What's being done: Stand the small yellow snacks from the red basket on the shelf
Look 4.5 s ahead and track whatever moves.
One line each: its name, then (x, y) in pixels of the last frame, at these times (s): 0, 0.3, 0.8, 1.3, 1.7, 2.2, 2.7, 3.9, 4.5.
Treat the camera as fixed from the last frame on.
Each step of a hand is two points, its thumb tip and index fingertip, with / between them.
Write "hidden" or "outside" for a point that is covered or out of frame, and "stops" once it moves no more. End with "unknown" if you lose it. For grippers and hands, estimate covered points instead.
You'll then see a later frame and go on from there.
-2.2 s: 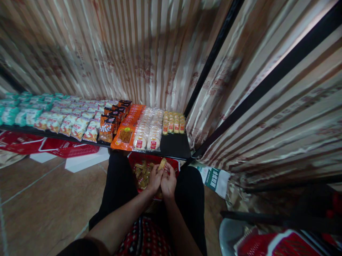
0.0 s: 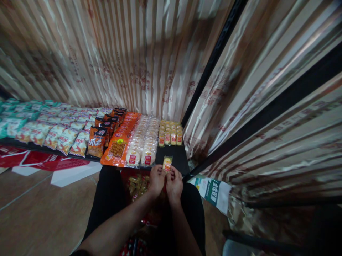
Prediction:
small yellow snack packet: (167, 164) (169, 160) (170, 155) (169, 153) (170, 151) (170, 146) (170, 144) stops
left hand: (163, 170)/(164, 168) (165, 167)/(166, 164) (166, 162)/(168, 159) (170, 159)/(171, 157) (171, 157)/(171, 154) (172, 152)/(169, 148) (170, 150)/(170, 147) (169, 149)/(170, 148) (171, 153)/(174, 152)
right hand: (169, 171)/(169, 167) (170, 167)/(171, 163) (171, 162)/(172, 157) (171, 159)/(171, 155) (172, 156)/(172, 153) (173, 151)/(173, 149) (172, 148)/(172, 147) (170, 148)/(170, 146) (172, 152)/(171, 148)

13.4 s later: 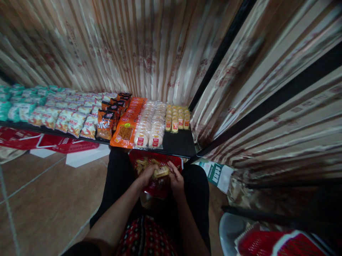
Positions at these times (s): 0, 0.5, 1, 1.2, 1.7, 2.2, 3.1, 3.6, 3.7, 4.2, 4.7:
small yellow snack packet: (162, 172) (162, 173) (161, 173) (161, 173) (161, 172) (162, 172) (163, 169) (165, 166) (166, 166) (169, 164) (172, 160)
left hand: (158, 169)/(160, 171) (159, 171)/(161, 172) (160, 169)/(162, 168) (160, 169)/(162, 169) (160, 168)/(163, 169) (160, 169)/(163, 170) (155, 159)/(159, 162) (160, 163)/(160, 164) unknown

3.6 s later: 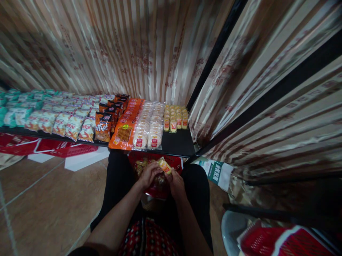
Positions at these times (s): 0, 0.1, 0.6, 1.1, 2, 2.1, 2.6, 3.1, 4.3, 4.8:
small yellow snack packet: (165, 166) (165, 166) (169, 165) (171, 160) (180, 143) (180, 143) (181, 138) (183, 134) (182, 127) (180, 127)

